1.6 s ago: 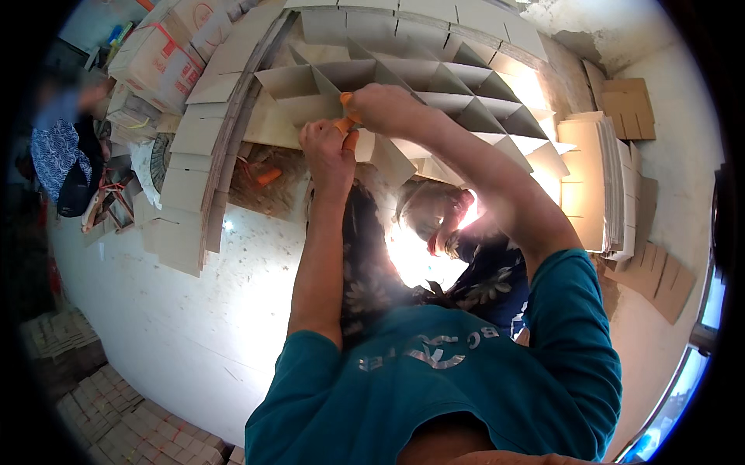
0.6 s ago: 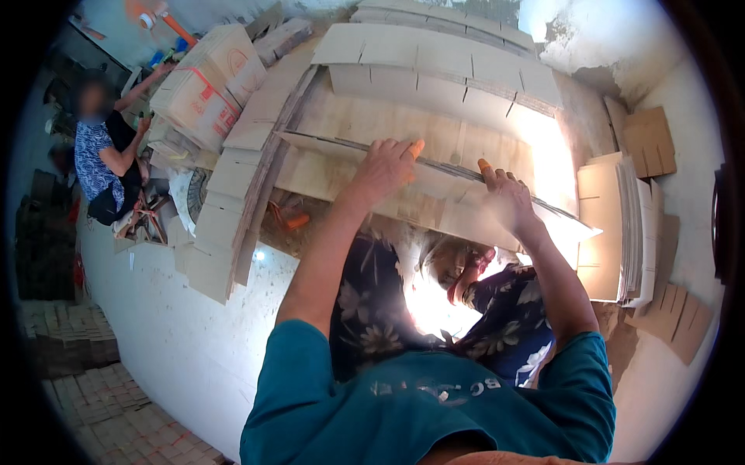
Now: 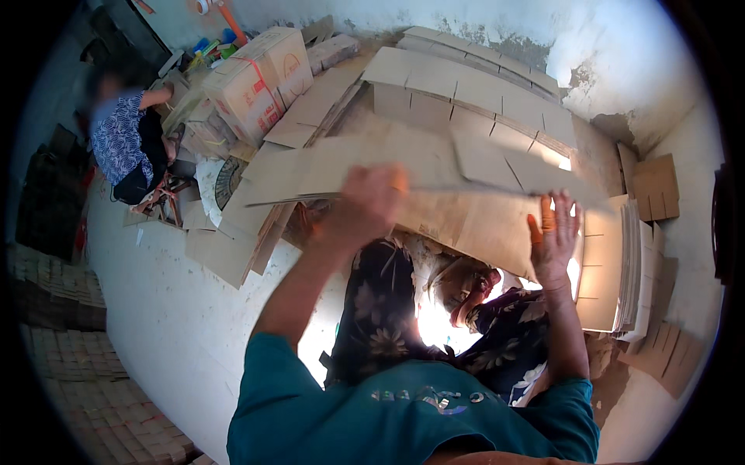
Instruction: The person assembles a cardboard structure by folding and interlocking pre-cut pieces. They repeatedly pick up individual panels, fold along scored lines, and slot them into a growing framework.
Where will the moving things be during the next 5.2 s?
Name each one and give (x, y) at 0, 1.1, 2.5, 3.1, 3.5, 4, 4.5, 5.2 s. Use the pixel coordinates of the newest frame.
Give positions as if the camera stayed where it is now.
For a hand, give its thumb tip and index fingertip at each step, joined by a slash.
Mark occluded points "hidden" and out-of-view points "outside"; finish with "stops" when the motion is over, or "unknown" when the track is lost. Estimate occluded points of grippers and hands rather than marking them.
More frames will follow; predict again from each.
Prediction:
assembled cardboard divider grid: (413, 165) (429, 110) stops
short slotted cardboard strip: (602, 265) (602, 265) (461, 155) (497, 117) (550, 137) (591, 145) (589, 146) (582, 138)
long slotted cardboard strip: (475, 87) (475, 87) (475, 87) (475, 87) (475, 87) (475, 87) (490, 95) (488, 147)
left hand: (386, 196)/(395, 176) (417, 258)/(409, 230) (442, 213)/(443, 202) (469, 161)/(467, 163) (511, 165)/(506, 166) (508, 125)/(512, 112) (510, 116)/(520, 113) (519, 154)/(536, 150)
right hand: (537, 218)/(543, 194) (616, 286)/(633, 281) (508, 191)/(513, 168) (516, 166)/(524, 139) (563, 164)/(565, 156) (591, 162)/(595, 166) (583, 162)/(585, 164) (571, 161)/(573, 164)

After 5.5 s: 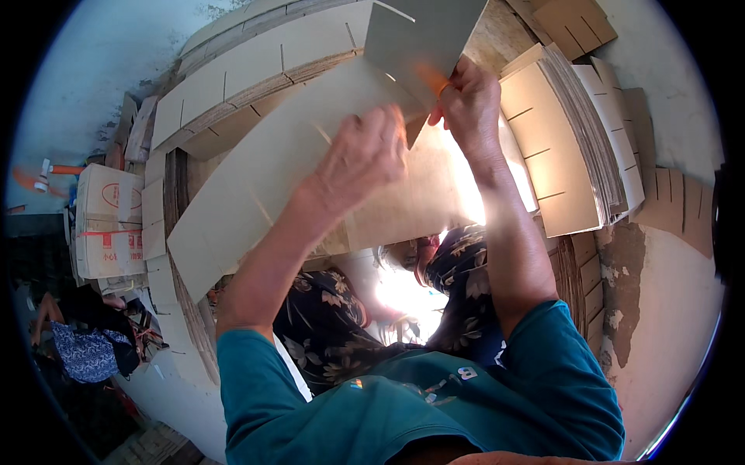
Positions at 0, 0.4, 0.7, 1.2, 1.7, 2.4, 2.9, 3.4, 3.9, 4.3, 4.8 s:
short slotted cardboard strip: (425, 35) (406, 39) (401, 40) (409, 37) (405, 34) (407, 30) (405, 32) (400, 22) (383, 20) (365, 37) (381, 126)
long slotted cardboard strip: (305, 151) (355, 155) (351, 157) (350, 154) (356, 158) (390, 176) (388, 180) (385, 180) (377, 194) (369, 212) (383, 219)
long slotted cardboard strip: (285, 56) (285, 56) (285, 56) (268, 65) (303, 103) (354, 143) (350, 147) (350, 148) (337, 172) (327, 191) (332, 206)
long slotted cardboard strip: hidden hidden hidden hidden (266, 58) (266, 58) (263, 69) (234, 75) (231, 119) (191, 185) (240, 247)
left hand: (376, 141)/(386, 122) (355, 80)/(329, 54) (315, 67)/(308, 56) (307, 50)/(316, 33) (341, 75)/(360, 46) (340, 69)/(317, 42) (309, 57)/(313, 47) (303, 38)/(312, 16) (311, 68)/(321, 38) (294, 89)/(309, 57) (299, 149)/(282, 122)
right hand: (422, 67)/(426, 72) (415, 88)/(422, 93) (409, 94)/(414, 94) (417, 92)/(421, 95) (415, 91)/(417, 91) (419, 83)/(434, 87) (416, 87)/(433, 93) (425, 94)/(427, 85) (412, 89)/(427, 90) (402, 104)/(412, 96) (377, 116)/(372, 116)

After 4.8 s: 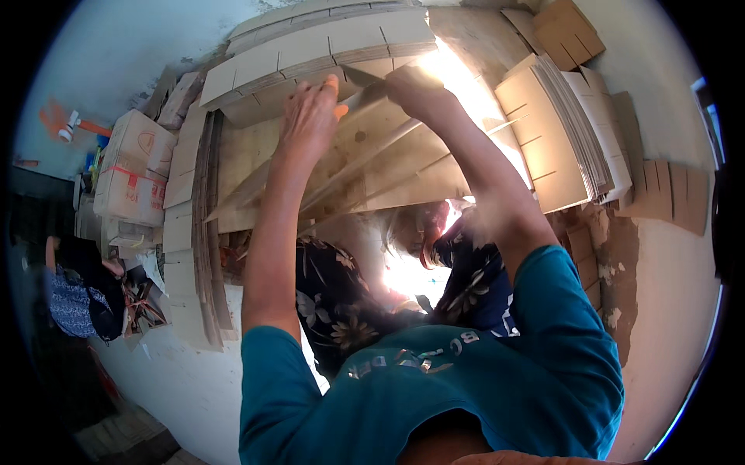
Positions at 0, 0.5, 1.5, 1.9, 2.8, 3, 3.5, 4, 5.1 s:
short slotted cardboard strip: (407, 99) (389, 108) stops
long slotted cardboard strip: (402, 180) (361, 186) stops
long slotted cardboard strip: (361, 160) (370, 159) (365, 154) (342, 174) (324, 187) (336, 154) stops
long slotted cardboard strip: (297, 145) (319, 152) (319, 152) (319, 152) (319, 152) (319, 152) (273, 155) stops
short slotted cardboard strip: (542, 137) (542, 137) (536, 108) (404, 112) (389, 124) (387, 123) (390, 122) (374, 125) (370, 129)
left hand: (344, 105)/(332, 84) (368, 144)/(341, 115) (366, 189)/(364, 172) (372, 191)/(373, 178) (375, 188)/(374, 174) (352, 164)/(343, 151) (304, 123)/(305, 127) (303, 123)/(306, 118) (328, 138)/(320, 125)
right hand: (404, 95)/(399, 95) (510, 100)/(514, 81) (573, 95)/(557, 80) (453, 111)/(440, 93) (428, 125)/(416, 108) (434, 129)/(420, 113) (437, 129)/(426, 116) (407, 132)/(384, 106) (395, 140)/(389, 125)

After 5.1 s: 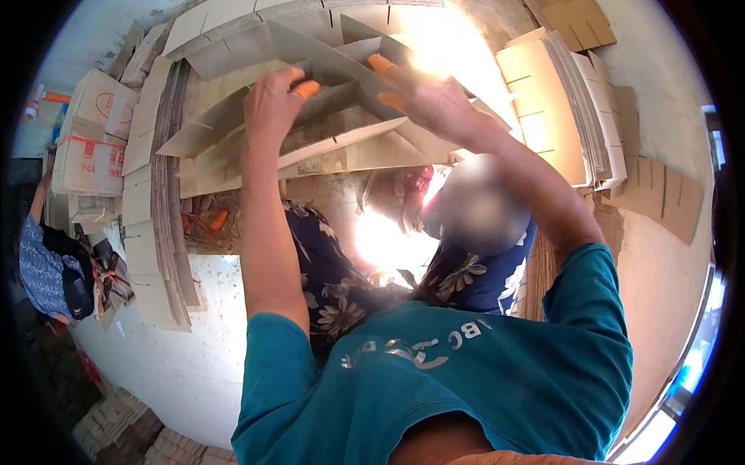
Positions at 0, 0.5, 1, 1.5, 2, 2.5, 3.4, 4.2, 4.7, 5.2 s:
long slotted cardboard strip: (340, 144) (340, 144) (340, 144) (340, 144) (340, 144) (340, 144) (316, 150) (320, 147) (321, 142) (352, 126)
long slotted cardboard strip: (247, 107) (249, 110) (246, 111) (202, 118) stops
short slotted cardboard strip: (361, 79) (355, 82) (349, 84) (385, 94) stops
short slotted cardboard strip: (541, 110) (541, 110) (541, 110) (541, 110) (541, 110) (531, 59) (309, 78) (307, 93) (304, 99) (314, 114)
left hand: (308, 87)/(300, 73) (273, 86)/(294, 60) (270, 78)/(284, 64) (295, 70)/(299, 43) (291, 125)/(281, 96) (310, 151)/(300, 125) (300, 145)/(302, 135) (301, 143)/(306, 135) (297, 141)/(303, 130) (308, 147)/(323, 101)
right hand: (390, 94)/(383, 77) (389, 101)/(369, 74) (376, 100)/(362, 85) (472, 79)/(464, 64) (562, 134)/(581, 120) (566, 71)/(569, 52) (353, 65)/(323, 36) (339, 86)/(312, 63) (314, 98)/(295, 83) (475, 73)/(474, 56)

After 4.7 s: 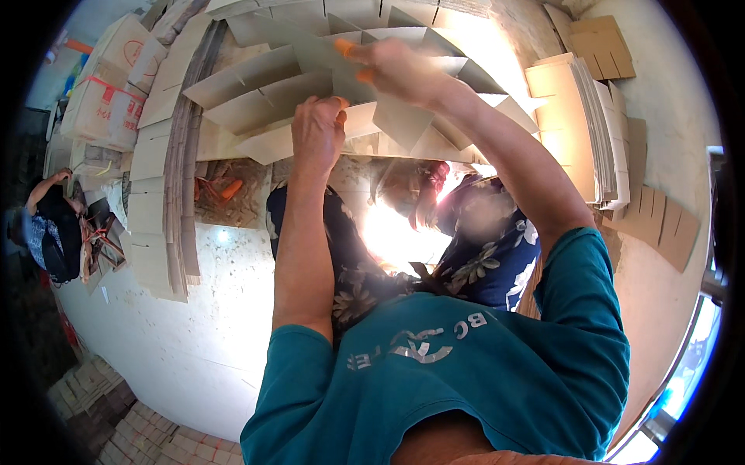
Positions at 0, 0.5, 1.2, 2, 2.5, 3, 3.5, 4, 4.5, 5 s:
long slotted cardboard strip: (359, 122) (391, 112) (391, 112) (317, 133) (309, 133) stops
short slotted cardboard strip: (355, 76) (364, 92) stops
short slotted cardboard strip: (561, 128) (561, 128) (571, 126) (324, 63) (281, 74) (283, 80) (279, 82) (278, 84) stops
left hand: (335, 117)/(342, 108) (345, 125)/(370, 82) (293, 137)/(281, 106) (282, 136)/(281, 123) (284, 130)/(285, 122) stops
right hand: (361, 78)/(344, 60) (511, 84)/(512, 68) (583, 148)/(593, 154) (379, 54)/(355, 20) (320, 51)/(303, 20) (315, 51)/(298, 26) (318, 57)/(296, 33) (316, 65)/(300, 47) (328, 73)/(304, 59) (314, 80)/(297, 60)

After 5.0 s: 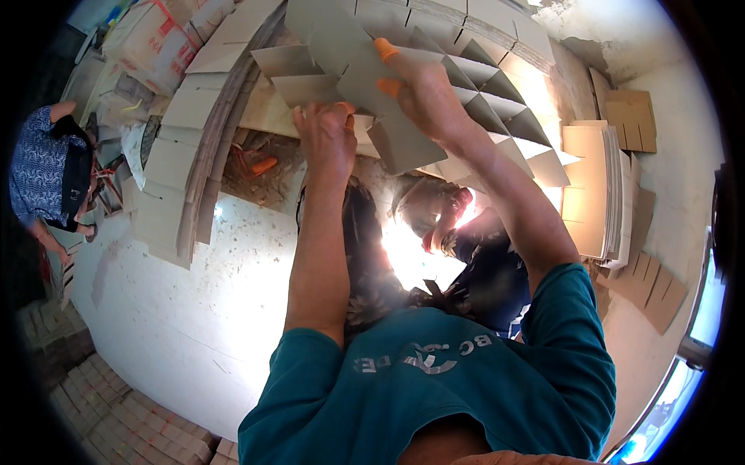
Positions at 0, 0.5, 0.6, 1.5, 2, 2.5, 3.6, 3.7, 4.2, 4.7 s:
short slotted cardboard strip: (512, 102) (512, 102) (512, 102) (508, 129) hidden hidden hidden hidden hidden hidden
long slotted cardboard strip: (363, 135) (366, 129) (367, 129) (419, 134) (430, 129) (414, 34) hidden hidden hidden hidden
long slotted cardboard strip: (318, 90) (318, 90) (318, 90) (396, 95) (402, 106) (366, 47) hidden hidden hidden hidden
long slotted cardboard strip: (296, 60) (296, 60) (296, 60) (376, 60) (385, 91) (334, 49) hidden hidden hidden hidden
short slotted cardboard strip: (448, 130) (448, 130) (448, 130) (434, 97) hidden hidden hidden hidden hidden hidden
short slotted cardboard strip: (584, 188) (584, 188) (584, 188) (584, 188) (584, 188) (584, 188) (584, 188) (584, 188) (614, 133) (548, 55)
left hand: (345, 122)/(350, 110) (346, 116)/(351, 104) (347, 115)/(352, 103) (361, 111)/(370, 65) (375, 96)/(387, 82) (294, 93)/(305, 63) (298, 120)/(295, 104) (320, 129)/(317, 111) (406, 90)/(409, 69) (476, 27)/(480, 11)
right hand: (392, 83)/(382, 59) (363, 79)/(358, 61) (362, 83)/(356, 68) (459, 79)/(479, 69) (464, 133)/(464, 123) (532, 128)/(556, 107) (591, 216)/(603, 217) (591, 216)/(601, 220) (623, 156)/(634, 157) (559, 93)/(582, 84)

